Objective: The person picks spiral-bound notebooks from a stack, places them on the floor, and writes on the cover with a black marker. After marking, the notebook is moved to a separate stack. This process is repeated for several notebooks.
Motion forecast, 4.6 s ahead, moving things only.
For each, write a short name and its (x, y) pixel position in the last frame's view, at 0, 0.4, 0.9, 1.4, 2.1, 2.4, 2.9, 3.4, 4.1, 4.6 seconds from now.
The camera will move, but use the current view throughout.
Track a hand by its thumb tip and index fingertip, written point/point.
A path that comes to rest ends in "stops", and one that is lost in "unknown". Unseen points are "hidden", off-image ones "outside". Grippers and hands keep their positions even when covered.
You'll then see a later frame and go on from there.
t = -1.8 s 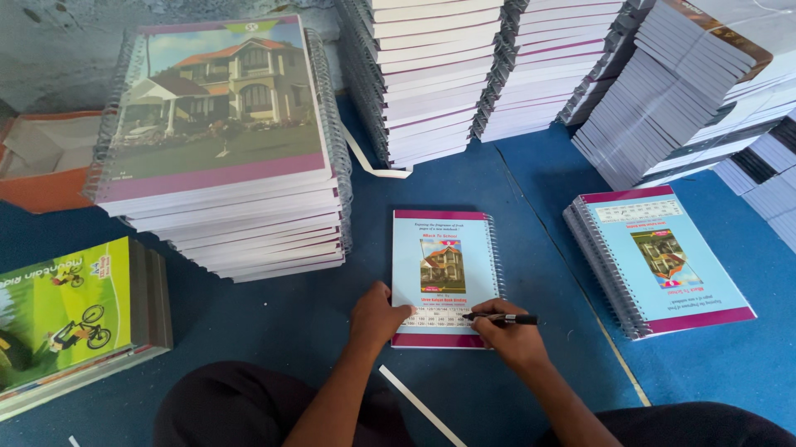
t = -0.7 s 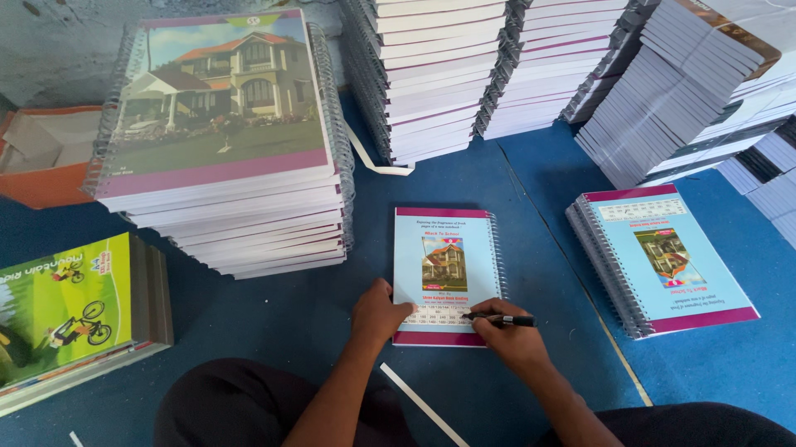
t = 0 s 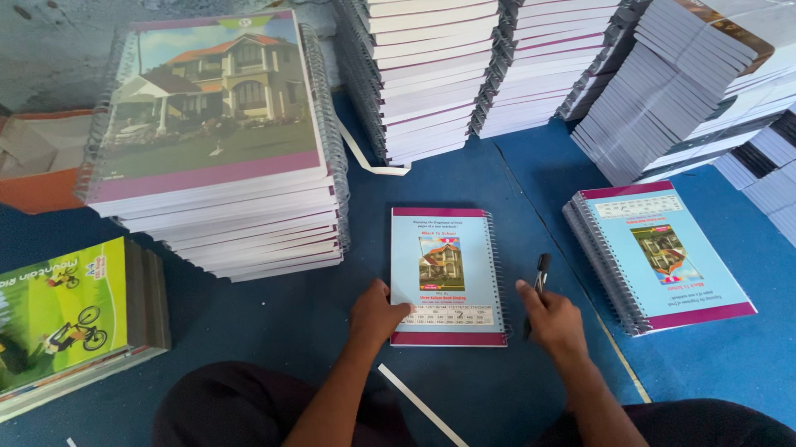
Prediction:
black marker: (537, 291) (535, 313) (521, 318) stops
light blue spiral notebook with house picture: (445, 276) (445, 276) (445, 276) (446, 275) (447, 271) (461, 247) (519, 238) (658, 241) (693, 252) (681, 250)
left hand: (412, 308)/(389, 295) (414, 308)/(390, 295) (413, 308)/(389, 291) (409, 308)/(389, 290) (412, 306)/(394, 292) (420, 294)/(414, 288) (448, 259)/(457, 257) (584, 246)/(576, 233) (650, 254)/(637, 243) (638, 260)/(632, 257)
right hand: (521, 288)/(529, 321) (521, 312)/(539, 337) (518, 282)/(527, 300) (494, 276)/(506, 279) (486, 260)/(488, 254) (488, 237)/(491, 220) (563, 214)/(558, 197) (723, 216)/(709, 212) (754, 240)/(755, 232) (733, 245)/(745, 226)

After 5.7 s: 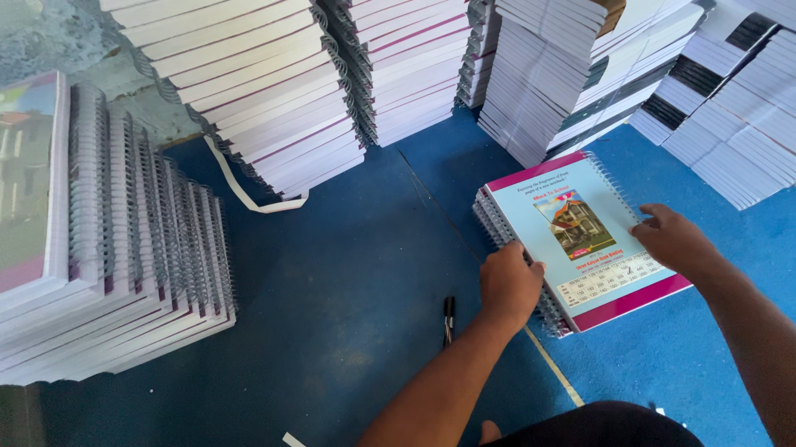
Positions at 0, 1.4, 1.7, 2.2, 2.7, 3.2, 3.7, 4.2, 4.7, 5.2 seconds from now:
light blue spiral notebook with house picture: (12, 180) (12, 180) (12, 180) (12, 180) (1, 161) outside (19, 164) outside outside (83, 118)
left hand: (543, 264)/(530, 255) (288, 348)/(290, 340) (247, 335)/(251, 319) outside outside outside outside outside outside outside/(154, 253)
right hand: (631, 227)/(643, 209) (420, 317)/(418, 295) (424, 317)/(417, 294) (411, 324)/(409, 294) (394, 335)/(390, 304) (233, 350)/(212, 298) outside outside outside outside

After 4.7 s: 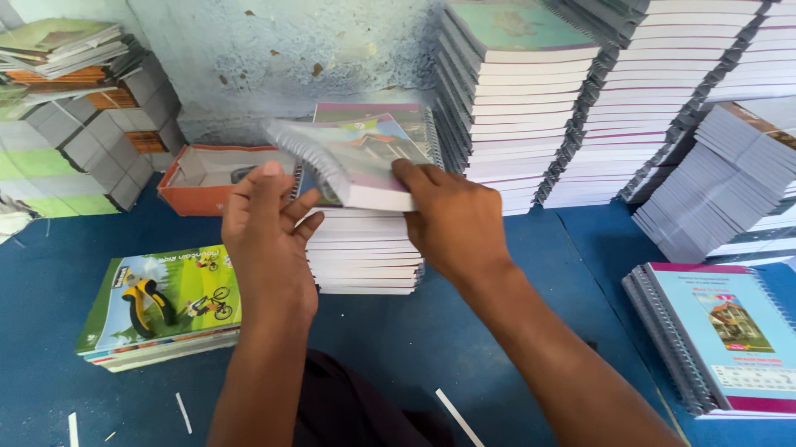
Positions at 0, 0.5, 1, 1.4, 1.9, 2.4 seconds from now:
light blue spiral notebook with house picture: (354, 155) (479, 138) (585, 206) (556, 269) (510, 307) (493, 326)
left hand: (272, 178)/(271, 174) (455, 202)/(493, 218) (534, 218)/(524, 202) (526, 258)/(517, 248) (489, 290)/(481, 282) (474, 304)/(469, 301)
right hand: (419, 206)/(401, 168) (553, 164)/(567, 146) (639, 260)/(648, 238) (580, 319)/(579, 310) (523, 360)/(518, 361) (538, 385)/(527, 395)

